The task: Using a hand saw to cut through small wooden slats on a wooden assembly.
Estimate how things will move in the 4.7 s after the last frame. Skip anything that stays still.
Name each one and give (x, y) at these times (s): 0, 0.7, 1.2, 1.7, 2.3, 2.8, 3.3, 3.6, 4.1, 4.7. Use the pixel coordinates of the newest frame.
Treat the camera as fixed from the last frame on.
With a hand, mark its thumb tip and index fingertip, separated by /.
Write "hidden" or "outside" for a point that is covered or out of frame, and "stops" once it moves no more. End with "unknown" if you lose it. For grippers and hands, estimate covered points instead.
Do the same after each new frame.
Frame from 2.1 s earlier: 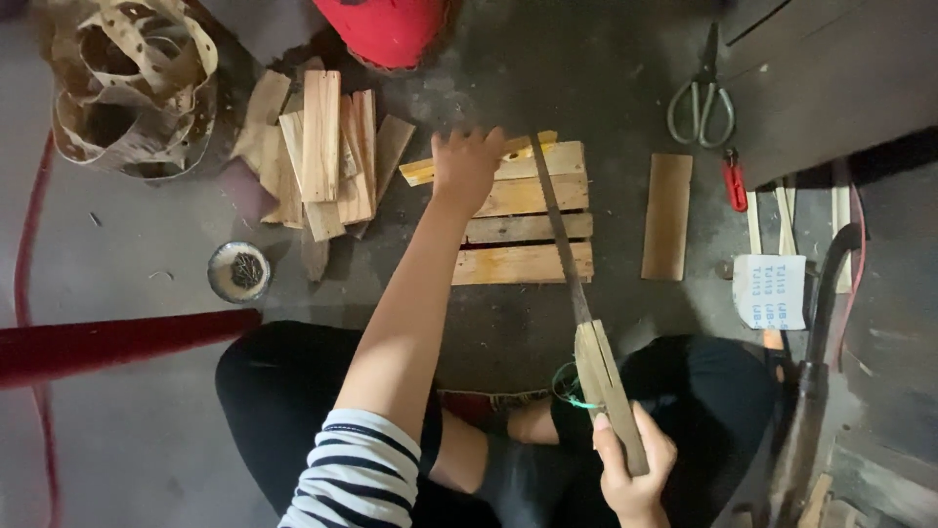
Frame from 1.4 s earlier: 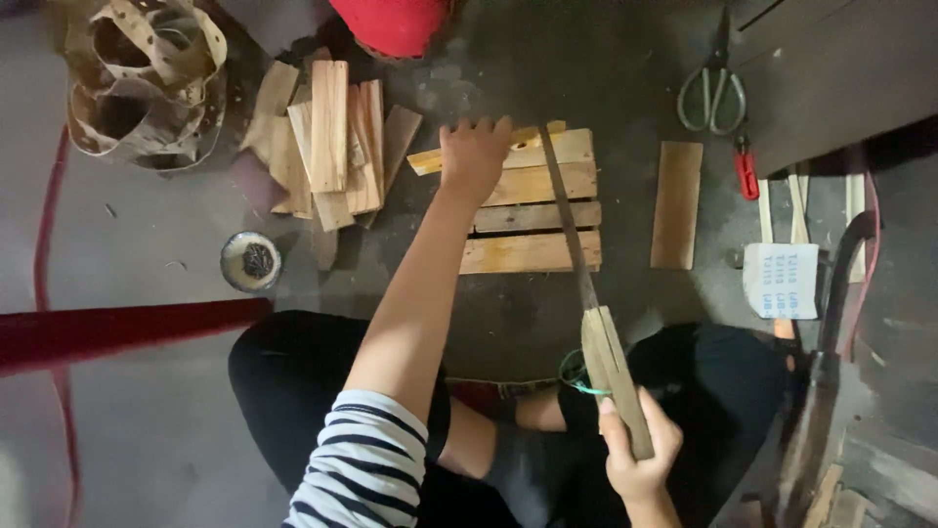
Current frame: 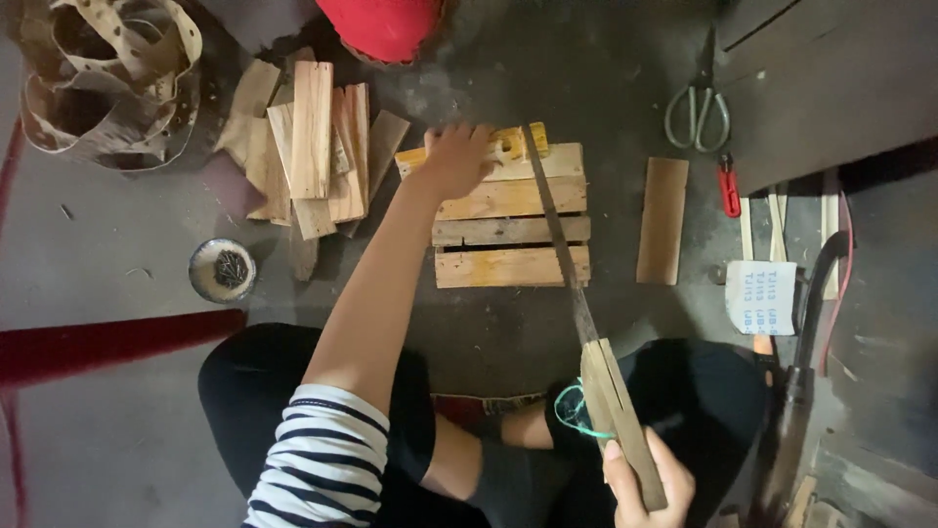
hand saw with wooden handle: (579, 305) (577, 307) (577, 304) (577, 300) (571, 294) (614, 303) (590, 299) (547, 287) (541, 288) (580, 292)
yellow-stained wooden slat: (472, 151) (476, 154) (474, 154) (477, 154) (476, 154) (476, 152) (440, 187) (417, 271) (399, 298) (447, 232)
left hand: (492, 164)/(485, 131) (496, 160)/(482, 133) (495, 161)/(480, 134) (496, 159)/(481, 128) (497, 158)/(482, 132) (495, 158)/(480, 129) (435, 189)/(427, 182) (400, 252)/(414, 250) (431, 306)/(375, 253) (457, 199)/(462, 167)
right hand: (614, 457)/(610, 440) (607, 461)/(605, 432) (604, 448)/(618, 431) (604, 446)/(614, 424) (595, 428)/(605, 411) (640, 459)/(640, 443) (604, 425)/(613, 431) (555, 415)/(561, 410) (548, 433)/(545, 404) (614, 428)/(610, 447)

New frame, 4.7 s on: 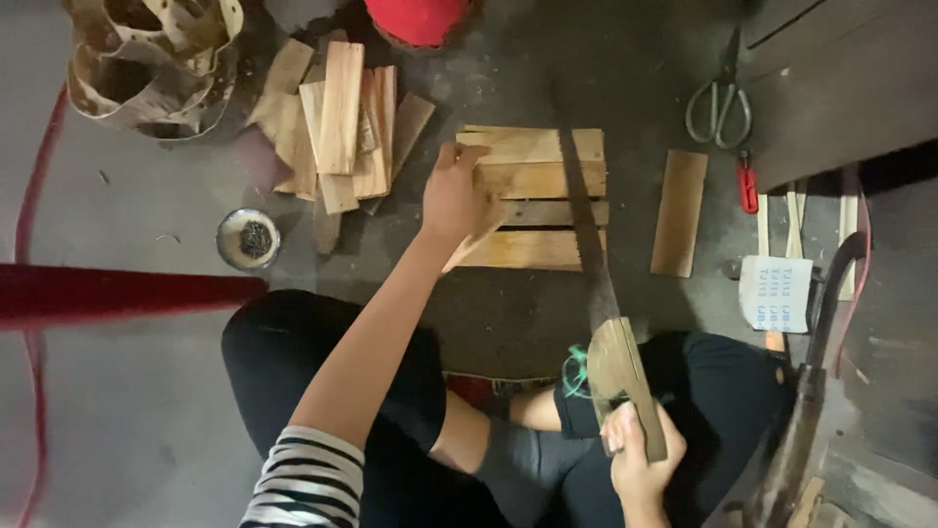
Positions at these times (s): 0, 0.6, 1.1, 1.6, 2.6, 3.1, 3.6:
hand saw with wooden handle: (596, 279) (603, 297) (634, 309) (618, 293) (592, 286) (586, 268) (586, 278)
yellow-stained wooden slat: (469, 217) (423, 256) (487, 173) (500, 157) stops
left hand: (480, 185)/(486, 154) (423, 282)/(406, 250) (474, 189)/(471, 174) (514, 175)/(509, 130) (524, 165)/(513, 133) (523, 163)/(514, 134) (521, 160)/(513, 126)
right hand: (626, 411)/(621, 430) (626, 428)/(619, 441) (653, 448)/(645, 456) (624, 440)/(621, 438) (626, 430)/(609, 429) (615, 401)/(603, 410) (614, 414)/(602, 417)

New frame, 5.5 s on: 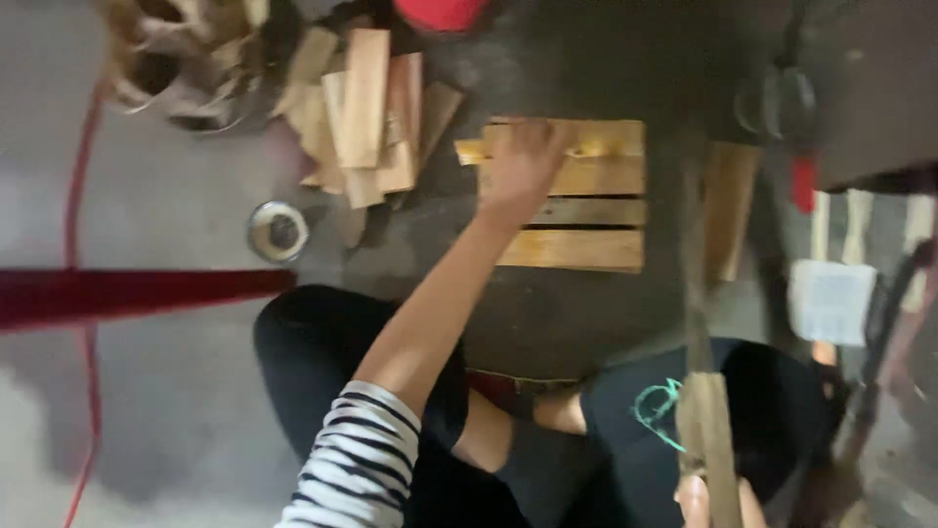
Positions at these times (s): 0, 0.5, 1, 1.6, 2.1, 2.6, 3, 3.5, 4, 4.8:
hand saw with wooden handle: (698, 334) (675, 334) (654, 333) (662, 309) (624, 311) (622, 306) (621, 305) (617, 299) (627, 298) (622, 305)
yellow-stained wooden slat: (532, 148) (384, 213) (419, 203) (543, 156) (530, 155) (531, 146) (535, 147) stops
left hand: (556, 157)/(561, 125) (375, 186)/(371, 177) (451, 203)/(404, 166) (565, 155)/(567, 137) (562, 147)/(558, 141) (556, 136)/(557, 132) (559, 138)/(557, 133) (559, 137)/(559, 130) (557, 137)/(559, 131) (557, 153)/(565, 131)

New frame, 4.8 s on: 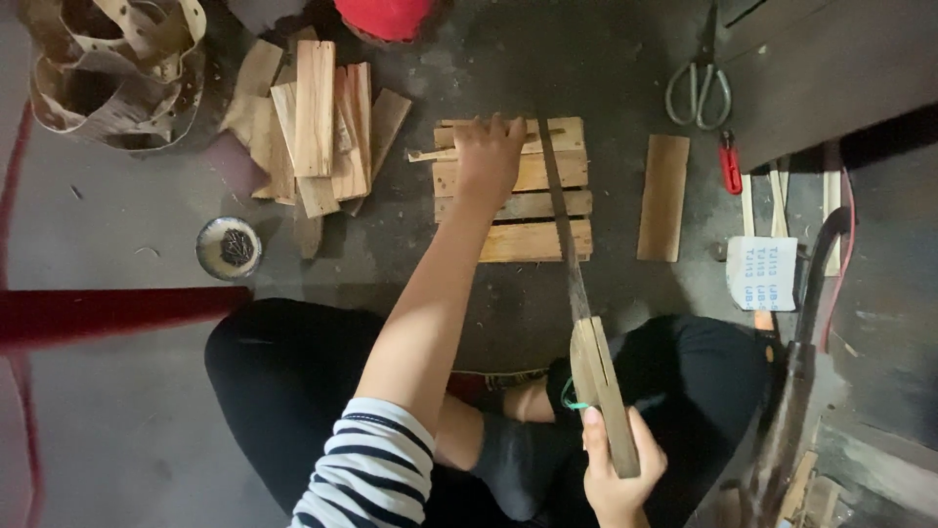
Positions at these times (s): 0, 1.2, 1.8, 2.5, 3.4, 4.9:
hand saw with wooden handle: (575, 282) (574, 275) (573, 285) (576, 293) (575, 287) (673, 307)
left hand: (504, 146)/(509, 124) (508, 148)/(510, 121) (504, 138)/(507, 129) (505, 139)/(509, 120) (504, 140)/(508, 120) (484, 164)/(475, 153)
right hand: (591, 415)/(592, 424) (588, 409)/(587, 424) (582, 423)/(583, 437) (589, 431)/(589, 431) (589, 426)/(590, 438) (690, 453)/(694, 458)

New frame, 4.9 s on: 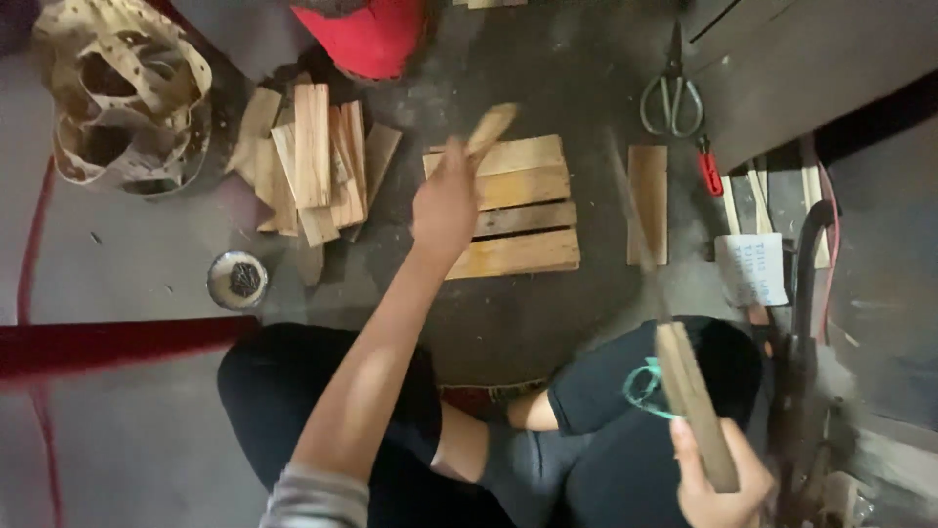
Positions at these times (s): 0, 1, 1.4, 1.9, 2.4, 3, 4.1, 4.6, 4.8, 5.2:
hand saw with wooden handle: (657, 290) (657, 254) (609, 227) (600, 226) (602, 229) (590, 236) (590, 238) (577, 242) (565, 239) (552, 246)
yellow-stained wooden slat: (462, 161) (431, 284) (438, 274) (438, 268) (453, 197) (484, 151) (449, 122) (475, 141) stops
left hand: (471, 169)/(461, 159) (436, 256)/(423, 249) (444, 247)/(436, 244) (451, 239)/(445, 243) (466, 188)/(463, 170) (510, 154)/(513, 122) (479, 115)/(456, 85) (502, 155)/(501, 103) (505, 146)/(492, 109) (503, 140)/(492, 114)
right hand: (681, 429)/(686, 434) (656, 372)/(655, 380) (602, 342)/(602, 351) (599, 333)/(598, 350) (597, 341)/(597, 345) (592, 346)/(592, 355) (593, 350)/(592, 354) (577, 358)/(576, 355) (574, 354)/(575, 353) (561, 356)/(565, 356)

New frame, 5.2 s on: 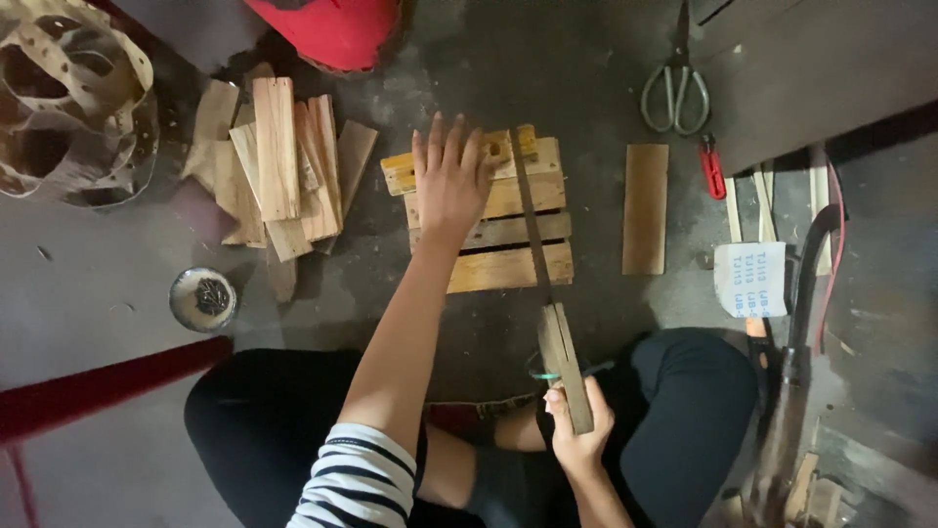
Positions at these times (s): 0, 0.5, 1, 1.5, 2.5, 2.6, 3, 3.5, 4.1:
hand saw with wooden handle: (542, 273) (536, 269) (537, 279) (532, 262) (537, 281) (534, 261) (530, 258) (526, 246) (531, 294)
right hand: (552, 394)/(557, 393) (538, 387)/(542, 386) (543, 393)/(542, 399) (536, 374)/(540, 377) (541, 395)/(542, 406) (539, 370)/(538, 378) (531, 374)/(533, 373) (526, 358)/(531, 373) (533, 412)/(533, 411)

